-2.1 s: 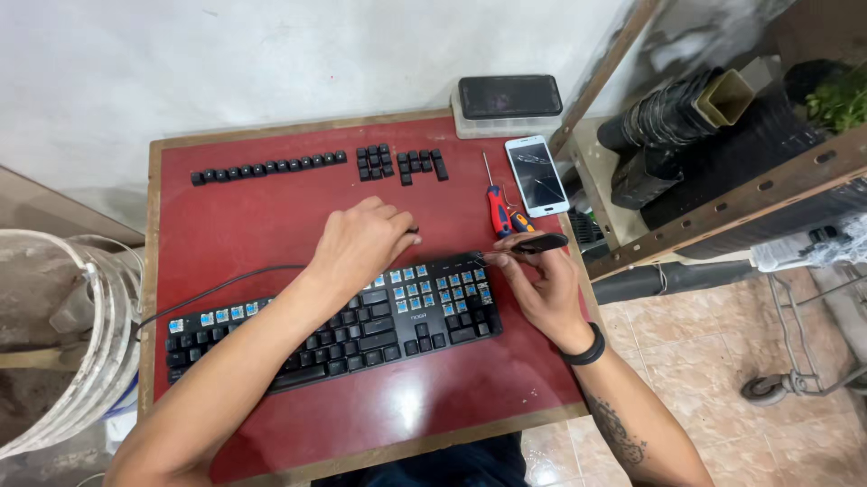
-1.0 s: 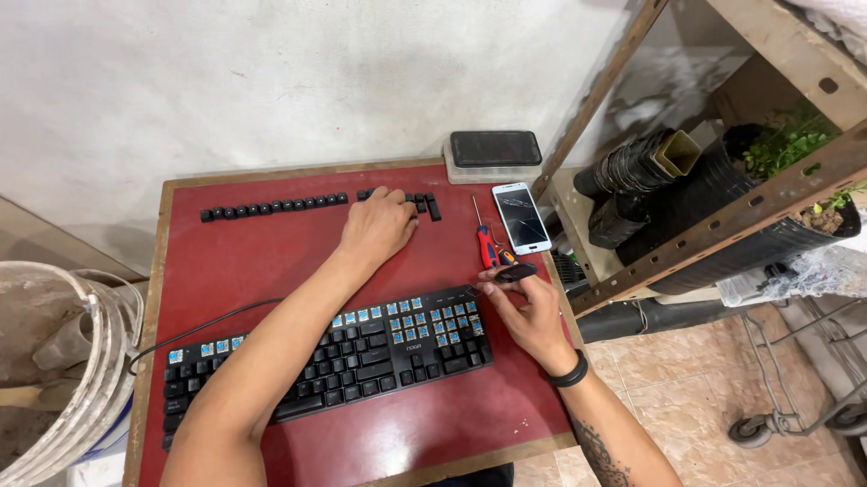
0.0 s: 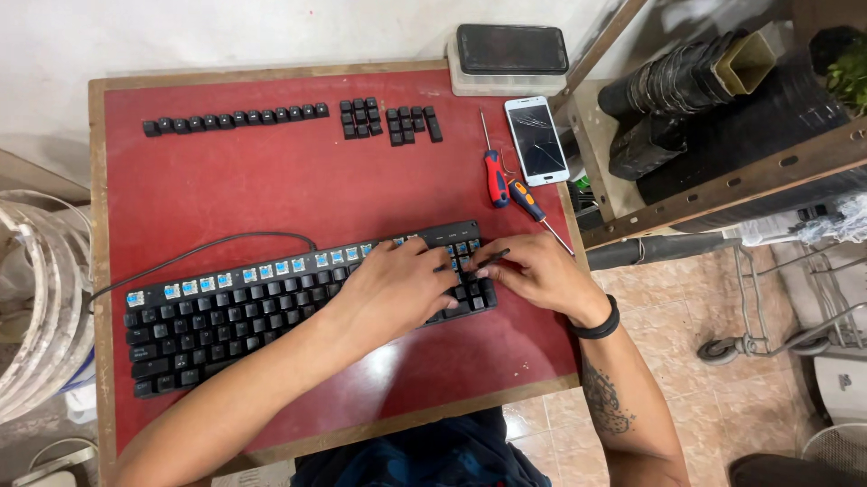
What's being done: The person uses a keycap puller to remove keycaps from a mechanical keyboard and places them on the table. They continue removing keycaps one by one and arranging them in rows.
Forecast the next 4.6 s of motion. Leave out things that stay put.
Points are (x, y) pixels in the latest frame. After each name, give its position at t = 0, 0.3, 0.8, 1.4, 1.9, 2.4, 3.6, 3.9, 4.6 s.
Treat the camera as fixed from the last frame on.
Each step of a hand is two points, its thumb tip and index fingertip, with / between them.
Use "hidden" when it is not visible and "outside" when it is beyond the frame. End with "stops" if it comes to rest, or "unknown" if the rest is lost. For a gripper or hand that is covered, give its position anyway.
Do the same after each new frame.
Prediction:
black wire keycap puller: (489, 260) (492, 257) (520, 237) (539, 225) (553, 201) (551, 200) (553, 196) stops
black keycap: hidden hidden (473, 262) (489, 264) (499, 234) (500, 231) stops
left hand: (446, 303)/(446, 287) (447, 301)/(447, 284) (465, 285)/(455, 262) (464, 278)/(464, 265) (462, 271)/(467, 268) (472, 267)/(473, 265) (472, 265)/(460, 272) (470, 261)/(456, 266) (472, 271)/(465, 265)
right hand: (475, 270)/(471, 264) (479, 264)/(472, 261) (499, 250)/(494, 244) (523, 239)/(515, 234) (534, 214)/(527, 209) (532, 212)/(524, 207) (532, 211)/(526, 207) stops

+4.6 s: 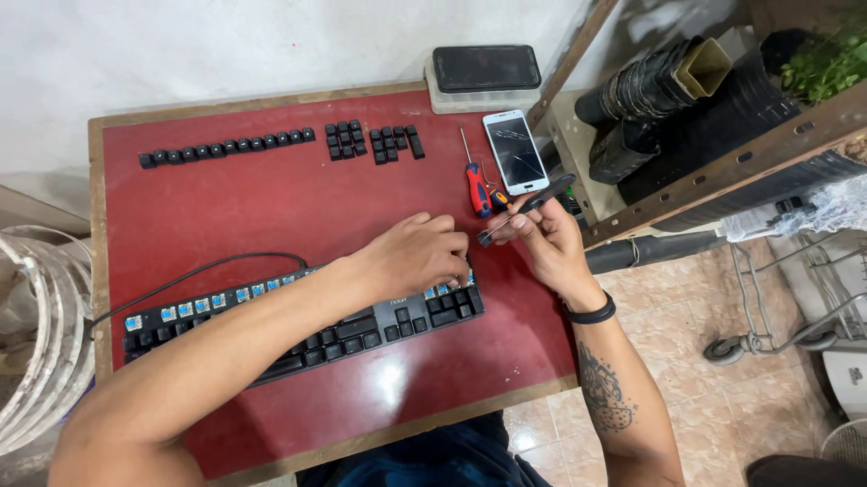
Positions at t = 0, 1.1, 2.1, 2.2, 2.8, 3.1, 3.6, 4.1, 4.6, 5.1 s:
black wire keycap puller: (531, 203) (532, 202) (531, 203) (530, 203) (526, 203) (498, 233) (496, 230) (525, 213) (530, 210) (530, 208)
black keycap: (485, 238) (484, 237) (485, 238) (484, 238) (479, 236) (452, 247) (453, 247) hidden hidden hidden
left hand: (458, 283)/(451, 277) (456, 281)/(454, 281) (458, 287)/(456, 282) (461, 286)/(449, 278) (447, 263)/(442, 258) (445, 258)/(444, 243) (445, 247)/(432, 248) (390, 189)/(385, 199) (408, 184)/(400, 181) (408, 166)/(399, 161)
right hand: (515, 216)/(508, 214) (514, 216)/(508, 213) (513, 216)/(509, 215) (512, 216)/(507, 214) (510, 217)/(504, 212) (469, 240)/(475, 231) (474, 235)/(474, 230) (509, 221)/(510, 217) stops

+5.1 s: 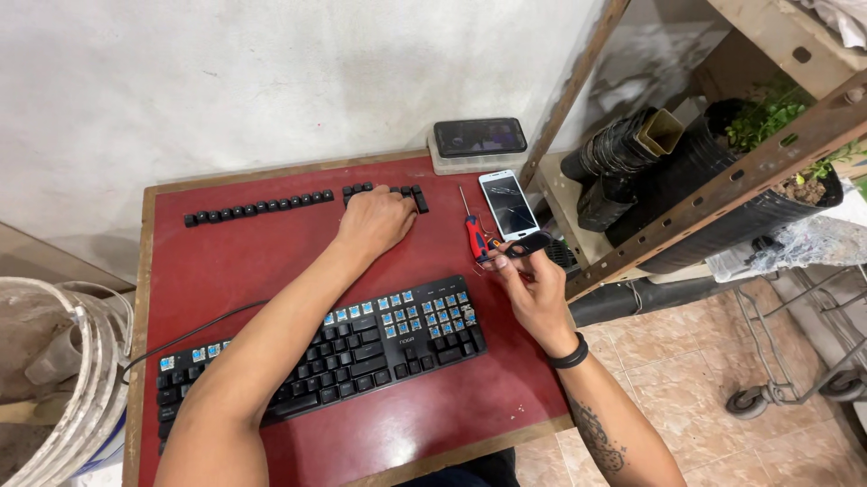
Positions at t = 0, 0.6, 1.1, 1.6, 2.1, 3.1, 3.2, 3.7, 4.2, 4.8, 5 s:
black wire keycap puller: (520, 248) (490, 266) (453, 318) (451, 328) (477, 310) (502, 289) (502, 289) (499, 287) (484, 298) (474, 310) (474, 310)
black keycap: hidden hidden hidden hidden (429, 329) (454, 313) (454, 312) (449, 311) (440, 311) (433, 318) (433, 317)
left hand: (412, 217)/(404, 213) (414, 340)/(412, 322) (415, 375)/(414, 359) (417, 373)/(416, 360) (436, 349)/(429, 333) (428, 346)/(425, 346) (428, 345)/(422, 348) (434, 339)/(427, 342) (440, 332)/(430, 320) stops
right hand: (503, 258)/(505, 251) (472, 284)/(471, 259) (437, 332)/(439, 326) (441, 332)/(437, 337) (460, 322)/(458, 320) (486, 301)/(481, 297) (485, 301)/(480, 297) (483, 298)/(478, 295) (459, 308)/(463, 296) (449, 313)/(451, 305) (450, 312)/(452, 305)

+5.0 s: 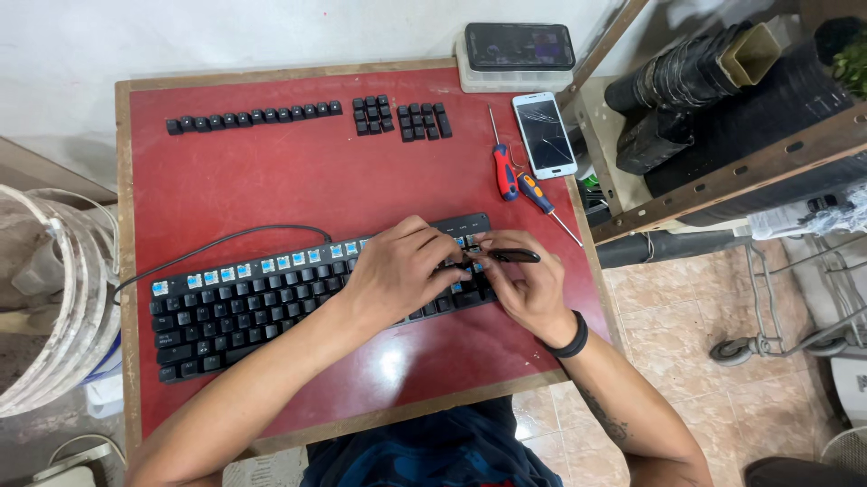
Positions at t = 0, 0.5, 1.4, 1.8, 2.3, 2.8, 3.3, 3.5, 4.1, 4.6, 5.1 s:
black wire keycap puller: (505, 254) (511, 258) (541, 231) (540, 228) (551, 227) (500, 254) (488, 273) (488, 274) (520, 257) (546, 237) (550, 228)
black keycap: (463, 260) (465, 262) (408, 166) (416, 154) (414, 147) stops
black keycap: hidden hidden hidden hidden hidden hidden hidden hidden (477, 274) (494, 260) (499, 253)
left hand: (460, 270)/(454, 258) (463, 274)/(454, 256) (402, 177)/(402, 170) (408, 162)/(406, 156) (408, 160)/(405, 152) (445, 287)/(445, 272) (452, 306)/(448, 303) (446, 303)/(441, 305) (471, 292)/(459, 275) (468, 285)/(465, 277) (461, 272)/(456, 280)
right hand: (478, 254)/(481, 247) (484, 254)/(487, 246) (517, 232)/(522, 224) (517, 231)/(521, 224) (523, 235)/(522, 221) (483, 266)/(478, 260) (478, 278)/(473, 276) (479, 275)/(472, 276) (499, 264)/(494, 260) (527, 249)/(522, 244) (526, 240)/(523, 233)

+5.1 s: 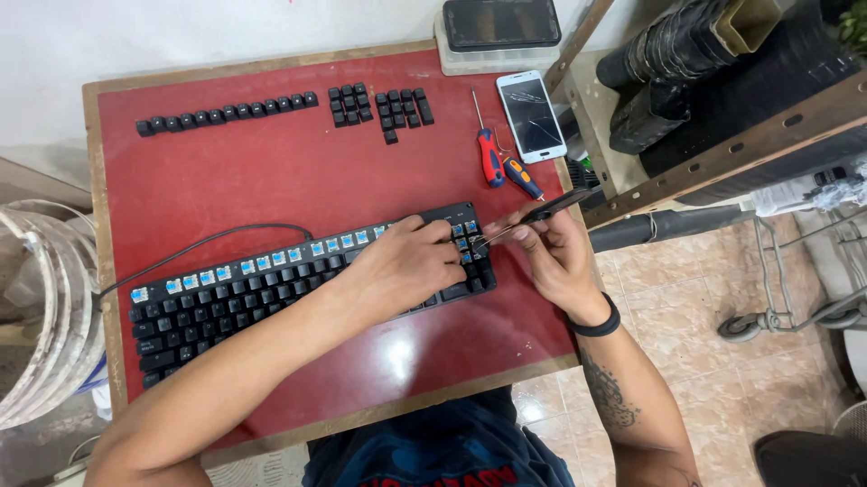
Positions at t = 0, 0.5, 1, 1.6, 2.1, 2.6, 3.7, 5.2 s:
black wire keycap puller: (534, 216) (536, 214) (517, 227) (504, 237) (522, 218) (523, 218) (522, 211) (460, 233)
black mechanical keyboard: (314, 295) (314, 295) (314, 295) (314, 295) (314, 295) (314, 295) (314, 295) (278, 272)
black keycap: (478, 245) (480, 247) (469, 242) (464, 241) (409, 182) hidden (404, 136) (404, 136)
left hand: (447, 264)/(443, 272) (456, 272)/(447, 284) (459, 252)/(452, 234) (464, 246)/(453, 233) (406, 192)/(403, 180) (408, 165)/(404, 157) (452, 283)/(448, 264) (423, 261)/(421, 248)
right hand: (509, 229)/(506, 222) (510, 226)/(506, 221) (484, 233)/(493, 222) (479, 231)/(482, 225) (497, 216)/(501, 211) (499, 217)/(502, 213) (501, 234)/(495, 210) (445, 243)/(440, 236)

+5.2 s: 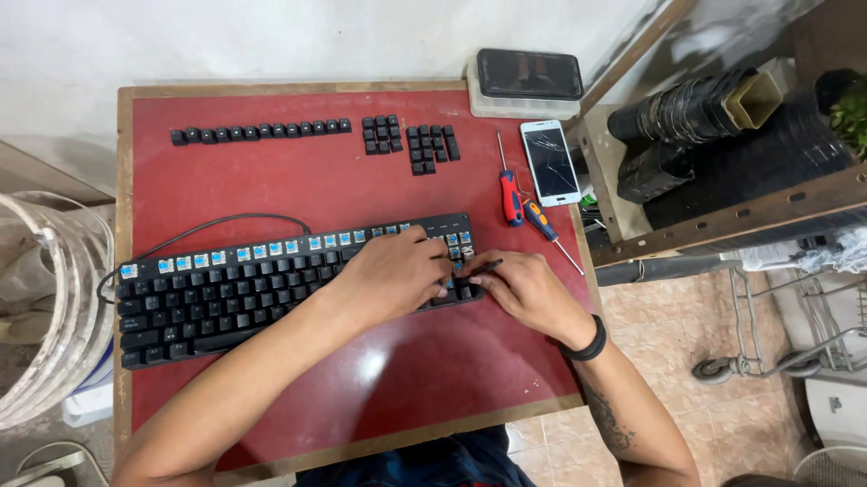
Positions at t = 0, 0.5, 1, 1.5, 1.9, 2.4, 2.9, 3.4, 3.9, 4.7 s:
black wire keycap puller: (484, 268) (503, 252) (507, 252) (504, 256) (518, 248) (561, 226) (557, 226) (556, 227) (539, 228) (538, 232)
black keycap: hidden (468, 272) (467, 263) (470, 258) (476, 260) (441, 216) (445, 192) (447, 173) stops
left hand: (441, 290)/(438, 277) (452, 288)/(445, 268) (463, 275)/(468, 246) (470, 268)/(468, 233) (472, 266)/(461, 252) (432, 216)/(429, 206) (431, 199)/(430, 197) (439, 175)/(433, 170) (460, 208)/(460, 206) (475, 271)/(462, 282)
right hand: (469, 276)/(464, 268) (486, 261)/(480, 256) (482, 259)/(486, 253) (482, 255)/(484, 246) (495, 249)/(495, 242) (540, 231)/(541, 224) (536, 230)/(535, 223) (529, 231)/(529, 222) (520, 244)/(518, 236) (520, 249)/(523, 249)

